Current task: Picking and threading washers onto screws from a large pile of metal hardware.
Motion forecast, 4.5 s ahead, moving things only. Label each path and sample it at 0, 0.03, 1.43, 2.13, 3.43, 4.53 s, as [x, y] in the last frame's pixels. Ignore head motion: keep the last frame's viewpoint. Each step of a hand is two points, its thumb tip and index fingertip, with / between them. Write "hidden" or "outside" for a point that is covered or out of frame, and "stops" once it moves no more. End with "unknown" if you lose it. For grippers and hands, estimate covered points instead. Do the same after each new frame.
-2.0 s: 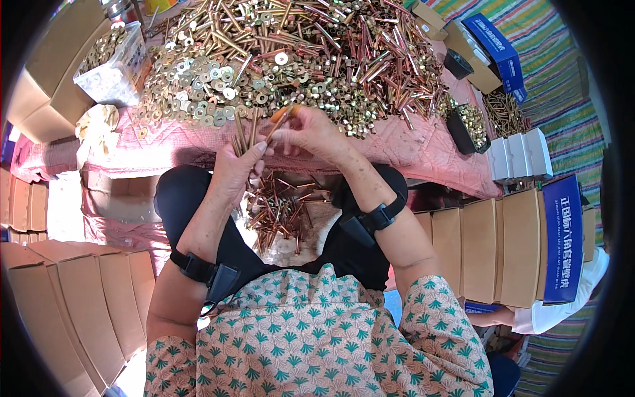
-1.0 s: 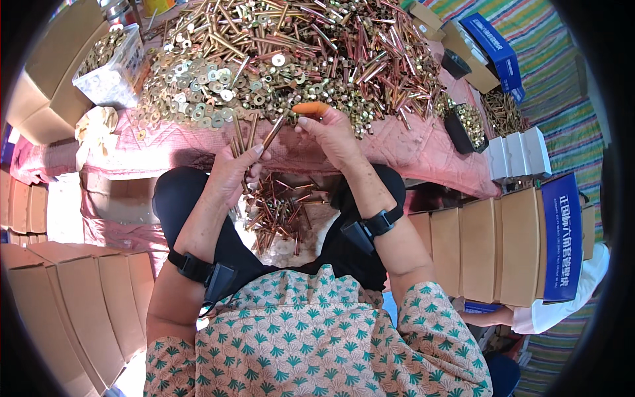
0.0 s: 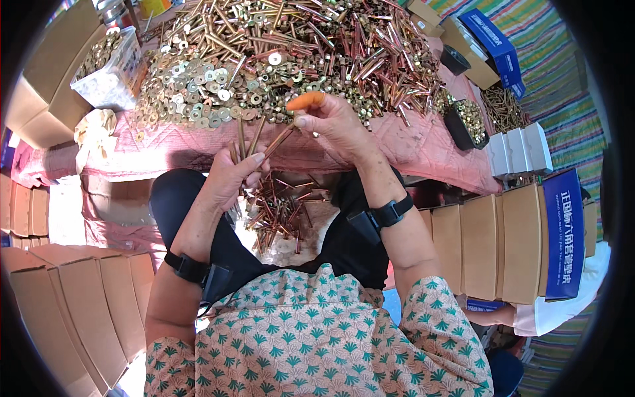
bunch of brass-coloured bolts: [245, 146] [244, 146] [256, 149] [266, 146] stops
copper-coloured anchor sleeve: [278, 140] [277, 140] [289, 140] [300, 145] stops
left hand: [260, 154]/[261, 151] [260, 154]/[262, 150] [274, 153]/[276, 151] [286, 157]/[286, 157] stops
right hand: [297, 121]/[293, 115] [296, 121]/[293, 115] [305, 120]/[306, 114] [322, 133]/[313, 121] [325, 127]/[324, 120] [324, 126]/[319, 120]

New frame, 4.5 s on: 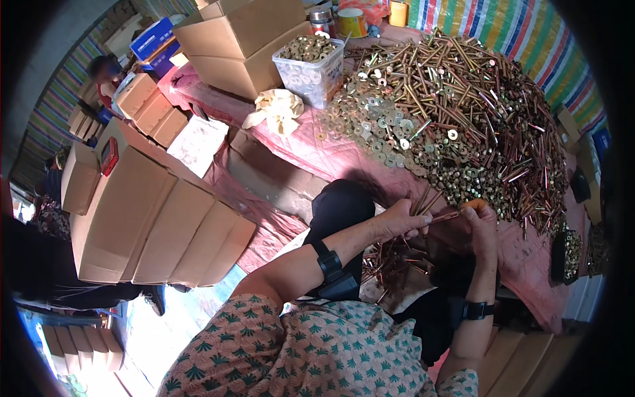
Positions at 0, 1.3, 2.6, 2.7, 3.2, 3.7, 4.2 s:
bunch of brass-coloured bolts: [421, 205] [409, 216] [395, 185] [406, 185] [399, 180] [400, 187] [372, 180]
copper-coloured anchor sleeve: [446, 216] [429, 246] hidden hidden hidden hidden hidden
single brass-coloured bolt: hidden hidden [445, 165] [416, 197] hidden hidden hidden
left hand: [430, 219]/[429, 220] [415, 228]/[416, 229] [408, 182]/[412, 188] [412, 179]/[417, 187] [409, 180]/[412, 181] [413, 188]/[413, 188] [375, 164]/[385, 166]
right hand: [466, 209]/[465, 202] [466, 201]/[459, 205] [451, 185]/[456, 178] [427, 202]/[432, 195] [420, 216]/[406, 211] [430, 209]/[404, 200] [425, 190]/[425, 184]

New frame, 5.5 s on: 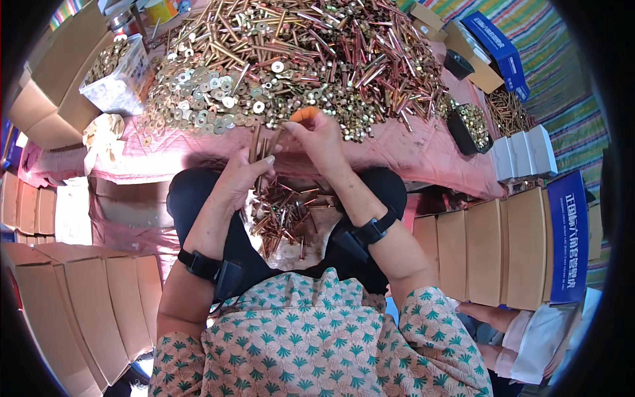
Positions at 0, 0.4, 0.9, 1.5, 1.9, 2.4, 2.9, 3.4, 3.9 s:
bunch of brass-coloured bolts: [259, 151] [260, 151] [238, 146] [250, 149] [254, 149] [258, 147] [263, 154] [256, 149] [220, 151]
copper-coloured anchor sleeve: hidden hidden hidden hidden hidden [325, 93] [311, 124] [287, 144] [241, 131]
left hand: [274, 158]/[275, 153] [278, 159]/[277, 156] [250, 148]/[251, 143] [260, 153]/[259, 152] [265, 152]/[265, 152] [270, 152]/[268, 155] [275, 162]/[274, 158] [272, 153]/[274, 149] [237, 144]/[236, 144]
right hand: [289, 125]/[292, 124] [289, 145]/[291, 139] [292, 130]/[289, 124] [328, 91]/[327, 89] [319, 83]/[316, 81] [344, 85]/[343, 86] [331, 109]/[329, 109] [292, 134]/[292, 133] [273, 131]/[270, 129]

